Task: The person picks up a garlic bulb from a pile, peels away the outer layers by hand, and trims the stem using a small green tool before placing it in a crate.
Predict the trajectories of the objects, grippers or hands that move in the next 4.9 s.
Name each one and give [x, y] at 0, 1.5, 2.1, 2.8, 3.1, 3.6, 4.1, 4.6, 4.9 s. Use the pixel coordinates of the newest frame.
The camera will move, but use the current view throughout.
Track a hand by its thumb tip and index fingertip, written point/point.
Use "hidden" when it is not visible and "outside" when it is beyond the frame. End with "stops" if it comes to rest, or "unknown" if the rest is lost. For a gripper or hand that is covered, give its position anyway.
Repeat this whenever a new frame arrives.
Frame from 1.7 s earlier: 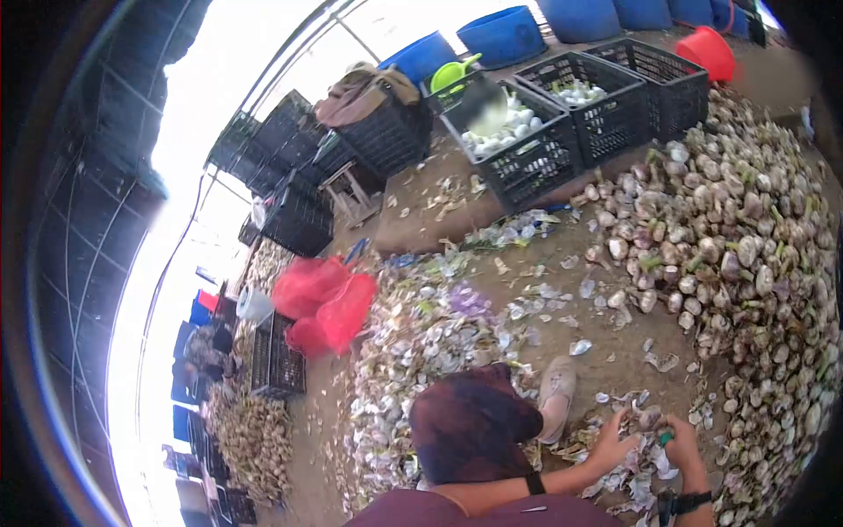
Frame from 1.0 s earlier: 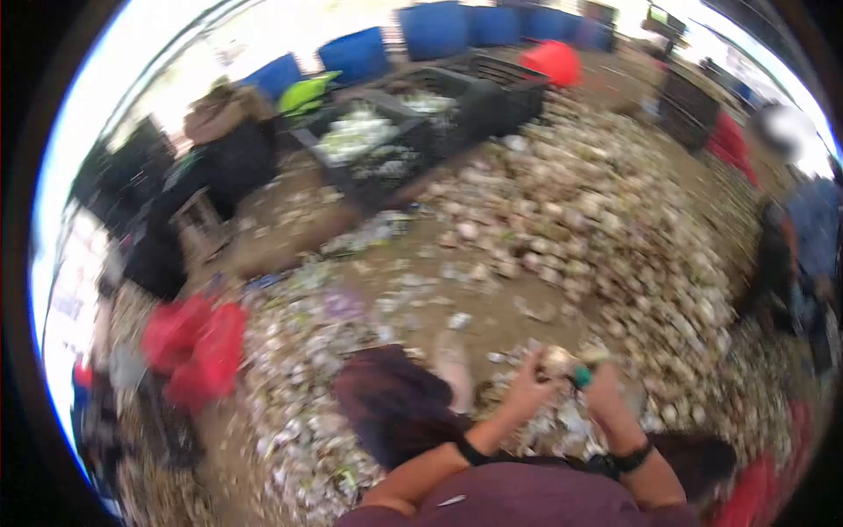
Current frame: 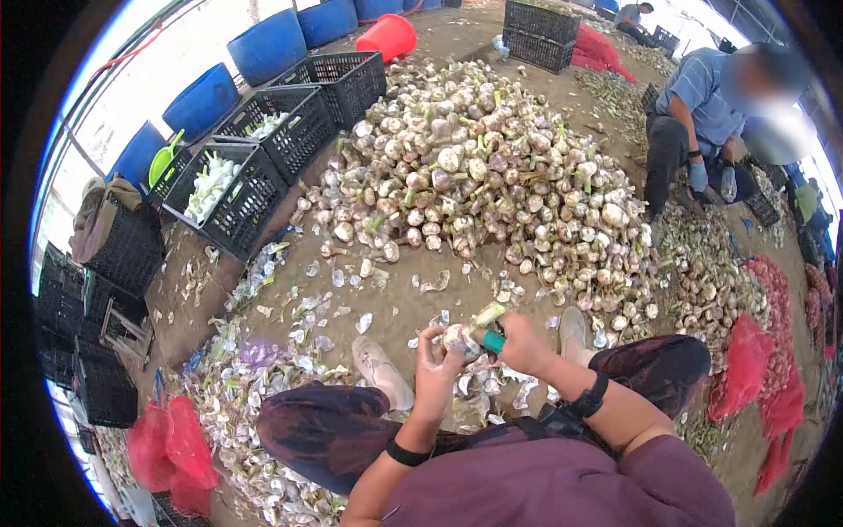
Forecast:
small green-handled knife: [491, 341] [473, 356] [503, 329] [483, 331] [497, 337] [378, 253] [461, 291] [498, 213] [494, 266]
garlic bulb with green stem: [461, 343] [443, 348] [452, 348] [464, 364] [449, 354] [355, 264] hidden hidden hidden
left hand: [461, 348]/[446, 330] [441, 353]/[437, 331] [445, 350]/[447, 332] [468, 376]/[459, 340] [466, 371]/[438, 331] [407, 354]/[377, 348] [421, 340]/[392, 330] [435, 336]/[409, 330] [450, 328]/[435, 318]
right hand: [477, 333]/[481, 325] [476, 346]/[472, 339] [500, 323]/[493, 313] [494, 325]/[485, 316] [486, 341]/[479, 320] [369, 257]/[359, 264] [460, 291]/[453, 285] [499, 214]/[520, 220] [483, 261]/[472, 265]

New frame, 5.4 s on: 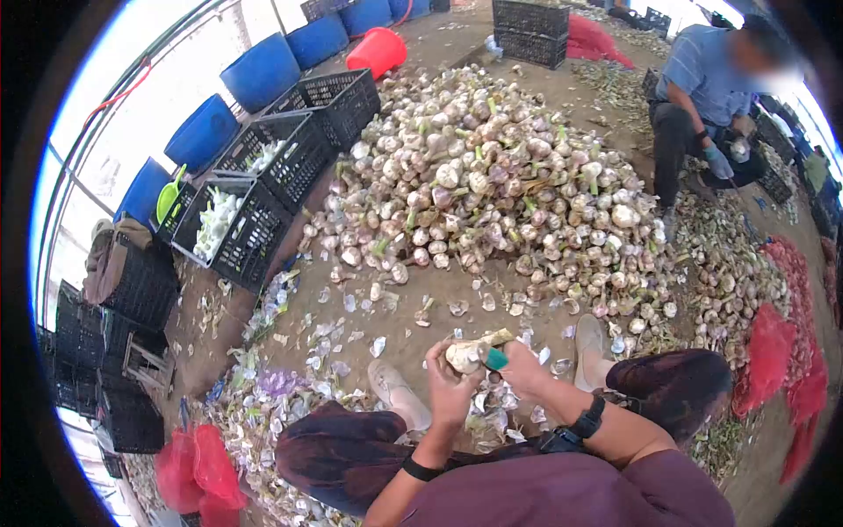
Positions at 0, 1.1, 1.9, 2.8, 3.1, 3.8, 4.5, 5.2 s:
small green-handled knife: [494, 357] [484, 369] [506, 371] [479, 386] [476, 381] [471, 391] [517, 346] [487, 376]
garlic bulb with pale stem: [464, 356] [458, 373] [470, 381] [444, 374] [443, 376] [444, 374] [471, 392] [467, 390]
left hand: [480, 372]/[451, 342] [480, 391]/[442, 361] [463, 383]/[468, 360] [441, 378]/[444, 362] [438, 377]/[444, 362] [435, 374]/[450, 360] [462, 388]/[473, 378] [471, 392]/[472, 375]
right hand: [475, 352]/[476, 350] [470, 364]/[476, 356] [490, 369]/[487, 360] [478, 378]/[470, 368] [475, 374]/[468, 364] [474, 378]/[472, 371] [529, 350]/[523, 343] [491, 362]/[489, 353]

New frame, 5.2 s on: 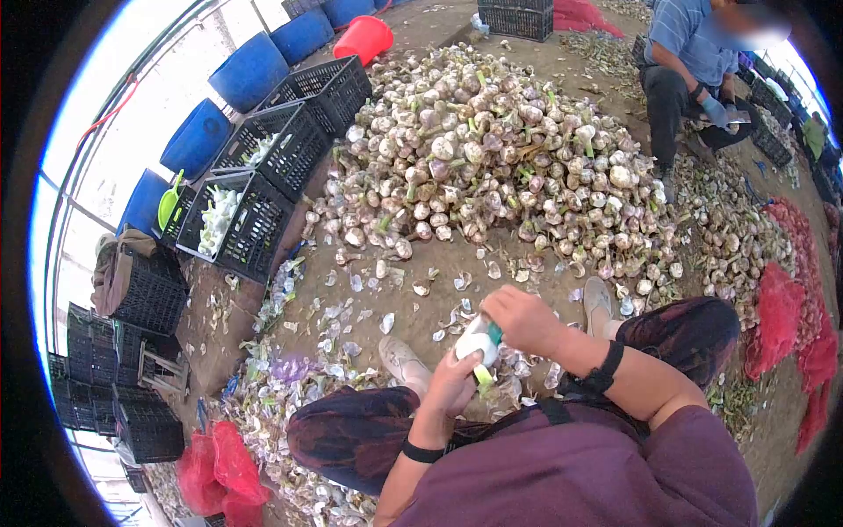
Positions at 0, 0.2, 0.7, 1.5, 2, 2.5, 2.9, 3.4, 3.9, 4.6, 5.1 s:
small green-handled knife: [494, 333] [492, 332] [489, 330] [425, 289] [445, 324] [501, 319] [511, 329] [497, 330] [512, 298] [479, 337] [493, 310]
garlic bulb with pale stem: [476, 350] [477, 352] [472, 333] hidden hidden hidden hidden hidden hidden hidden hidden
small garlic bulb with thin stem: [421, 289] [421, 289] [421, 289] [415, 283] [429, 317] [481, 319] [477, 328] [471, 332] [466, 335] [449, 339] [481, 357]
left hand: [479, 351]/[480, 335] [490, 361]/[470, 332] [466, 344]/[434, 325] [432, 331]/[416, 325] [436, 325]/[422, 325] [493, 338]/[470, 308] [487, 341]/[472, 313] [458, 332]/[464, 319] [461, 347]/[464, 321] [443, 336]/[445, 323] [475, 358]/[475, 337]
right hand: [497, 319]/[494, 310] [522, 312]/[519, 303] [473, 330]/[469, 328] [427, 286]/[419, 269] [442, 321]/[432, 305] [485, 315]/[493, 311] [494, 322]/[497, 312] [484, 326]/[480, 309] [497, 289]/[494, 283] [475, 332]/[467, 320] [499, 302]/[493, 295]

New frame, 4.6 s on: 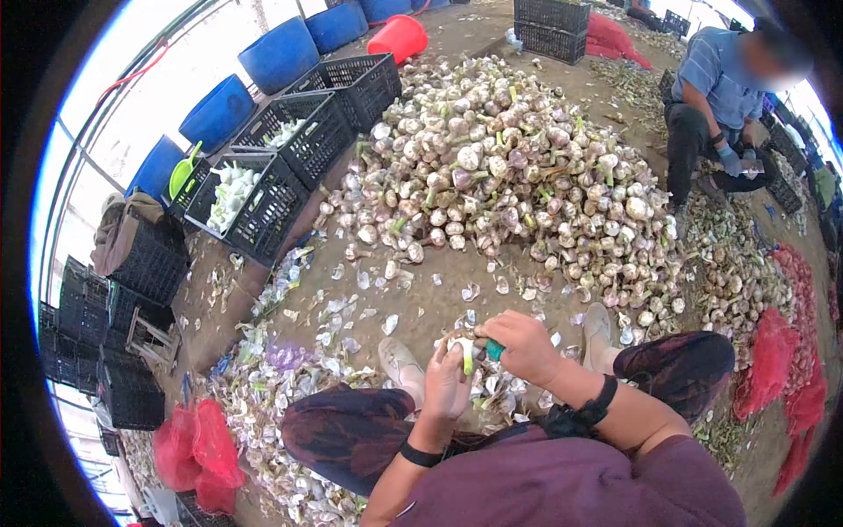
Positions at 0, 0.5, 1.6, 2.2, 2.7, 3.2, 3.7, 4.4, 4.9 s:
small green-handled knife: [493, 349] [506, 324] [343, 232] [452, 216] [507, 209] [485, 337] [488, 341] [512, 348] [526, 338]
small garlic bulb with thin stem: [462, 348] [492, 369] [283, 81] hidden hidden hidden hidden hidden hidden
large garlic bulb with green stem: hidden hidden hidden hidden [489, 209] [449, 342] [460, 349] [479, 352] [471, 353]
left hand: [456, 345]/[458, 332] [486, 370]/[486, 349] [445, 341]/[435, 338] [461, 327]/[449, 326] [480, 331]/[468, 327] [423, 336]/[444, 326] [478, 362]/[446, 332] [469, 347]/[476, 330] [453, 359]/[460, 332]
right hand: [490, 344]/[483, 332] [512, 317]/[508, 310] [348, 235]/[341, 231] [499, 171]/[509, 154] [504, 201]/[507, 195] [462, 334]/[463, 320] [468, 335]/[479, 326] [504, 341]/[499, 317] [521, 323]/[522, 306]

